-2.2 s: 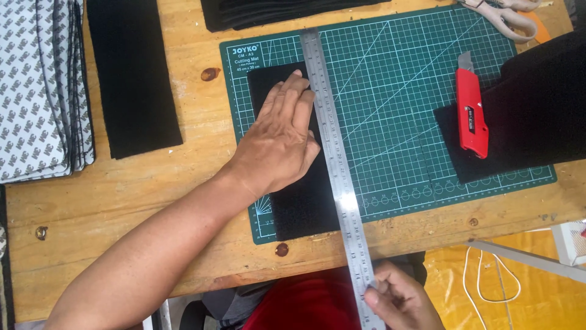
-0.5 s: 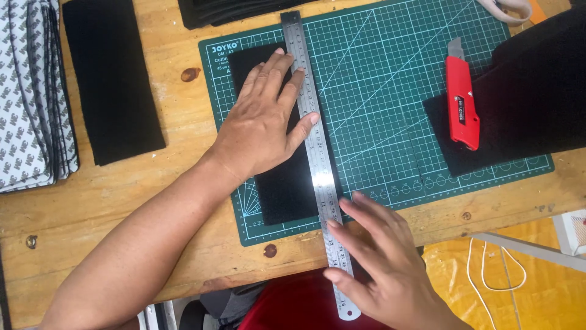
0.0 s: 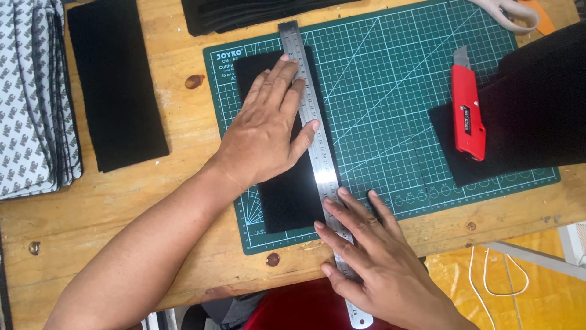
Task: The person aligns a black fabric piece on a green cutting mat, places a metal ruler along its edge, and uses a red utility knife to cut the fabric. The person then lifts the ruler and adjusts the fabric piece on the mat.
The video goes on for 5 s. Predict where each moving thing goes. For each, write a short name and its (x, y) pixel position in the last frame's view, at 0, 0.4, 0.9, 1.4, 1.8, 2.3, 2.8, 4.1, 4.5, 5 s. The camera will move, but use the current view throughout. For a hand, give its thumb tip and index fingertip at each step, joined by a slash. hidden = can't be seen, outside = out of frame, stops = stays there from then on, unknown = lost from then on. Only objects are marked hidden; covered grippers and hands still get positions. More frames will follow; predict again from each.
right hand: (322, 266)/(313, 227) (322, 265)/(317, 225) (323, 263)/(317, 225) (324, 262)/(319, 226) (327, 264)/(320, 226) (326, 265)/(321, 225) (345, 276)/(340, 261) stops

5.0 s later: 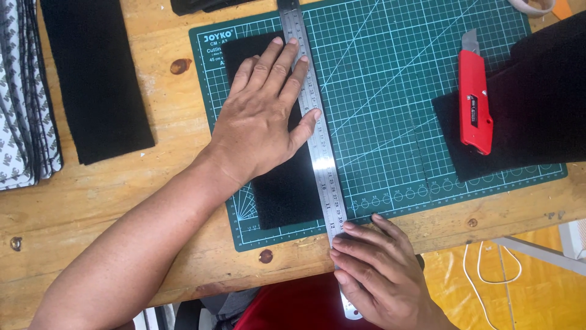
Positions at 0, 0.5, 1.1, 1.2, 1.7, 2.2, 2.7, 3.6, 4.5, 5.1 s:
right hand: (339, 271)/(333, 257) (337, 271)/(333, 256) (336, 271)/(332, 256) (335, 271)/(333, 256) (337, 270)/(333, 255) (337, 269)/(333, 255) (337, 269)/(333, 255) (337, 268)/(334, 255) (337, 259)/(333, 249) (332, 236)/(320, 218)

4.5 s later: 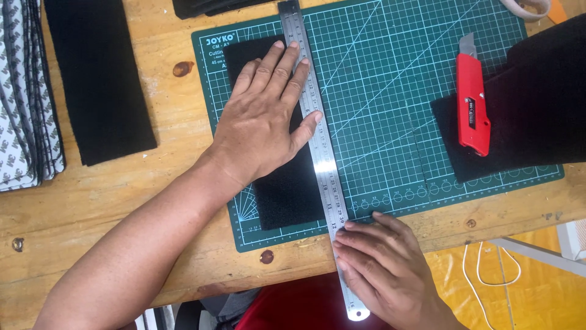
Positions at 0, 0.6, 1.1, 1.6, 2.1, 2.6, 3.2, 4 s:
red utility knife: (472, 98) (472, 98) (472, 98) (472, 98) (472, 98) (472, 98) (470, 91) (361, 76)
left hand: (320, 114)/(307, 59) (321, 114)/(307, 59) (321, 114)/(308, 59) (325, 114)/(310, 59) (323, 128)/(312, 72) (325, 130)/(312, 73) (326, 131)/(311, 66) (325, 132)/(311, 67)
right hand: (337, 260)/(334, 250) (332, 237)/(321, 220) (332, 233)/(322, 217) (332, 233)/(322, 218) (334, 235)/(322, 218) (351, 229)/(347, 204) (447, 123)/(479, 93) (353, 103)/(371, 58)

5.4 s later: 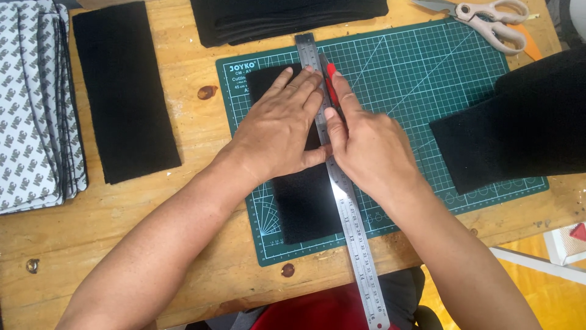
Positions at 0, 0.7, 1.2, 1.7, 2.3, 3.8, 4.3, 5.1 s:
red utility knife: (337, 98) (336, 101) (344, 122) (353, 150) (386, 177) (348, 211) (379, 179) (355, 160)
left hand: (331, 152)/(326, 84) (331, 153)/(325, 84) (337, 150)/(324, 85) (340, 149)/(324, 86) (340, 149)/(323, 88) (343, 186)/(327, 113) (344, 185)/(328, 114) (349, 185)/(328, 114)
right hand: (329, 112)/(338, 73) (329, 120)/(335, 77) (336, 144)/(343, 100) (346, 177)/(352, 130) (377, 211)/(397, 167) (339, 243)/(355, 211) (372, 209)/(384, 162) (350, 183)/(360, 139)

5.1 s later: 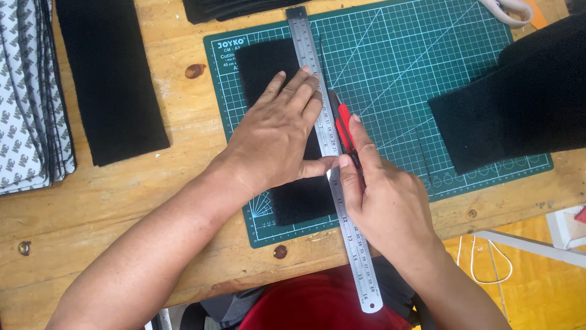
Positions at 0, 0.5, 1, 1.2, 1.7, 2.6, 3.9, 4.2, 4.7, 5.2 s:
red utility knife: (349, 139) (348, 139) (349, 150) (352, 159) (361, 186) (342, 210) (360, 177) (360, 176) (358, 178) (359, 189)
left hand: (343, 167)/(321, 93) (342, 165)/(322, 92) (339, 166)/(321, 92) (339, 164)/(321, 93) (338, 163)/(321, 92) (337, 164)/(323, 104) (345, 186)/(324, 117) stops
right hand: (344, 164)/(355, 118) (340, 165)/(348, 116) (342, 180)/(348, 131) (346, 191)/(351, 142) (356, 221)/(363, 170) (336, 245)/(350, 211) (356, 205)/(366, 158) (354, 206)/(365, 159) (353, 206)/(361, 162) (350, 225)/(360, 173)

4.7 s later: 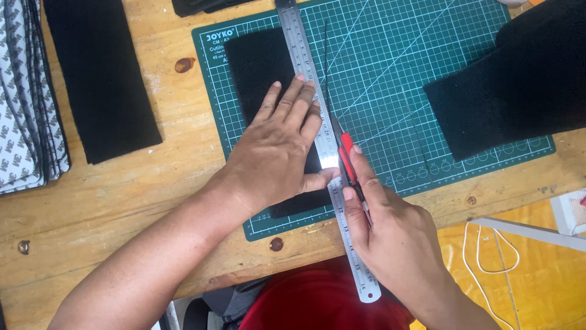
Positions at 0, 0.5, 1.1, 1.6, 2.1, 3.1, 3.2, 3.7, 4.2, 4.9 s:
red utility knife: (352, 168) (354, 179) (380, 189) (356, 172) (353, 174) (385, 227) (364, 247) (347, 239) (349, 240) (366, 204)
left hand: (339, 176)/(318, 107) (340, 177)/(316, 108) (340, 177)/(315, 106) (341, 177)/(315, 107) (341, 176)/(315, 106) (339, 177)/(315, 107) (337, 176)/(314, 106) (334, 175)/(323, 126) (351, 205)/(326, 119) (350, 207)/(326, 119)
right hand: (347, 196)/(354, 151) (346, 216)/(354, 163) (372, 231)/(383, 175) (353, 206)/(360, 153) (349, 207)/(353, 154) (380, 271)/(395, 225) (359, 288)/(379, 252) (342, 275)/(358, 240) (347, 276)/(361, 241) (362, 240)/(374, 190)

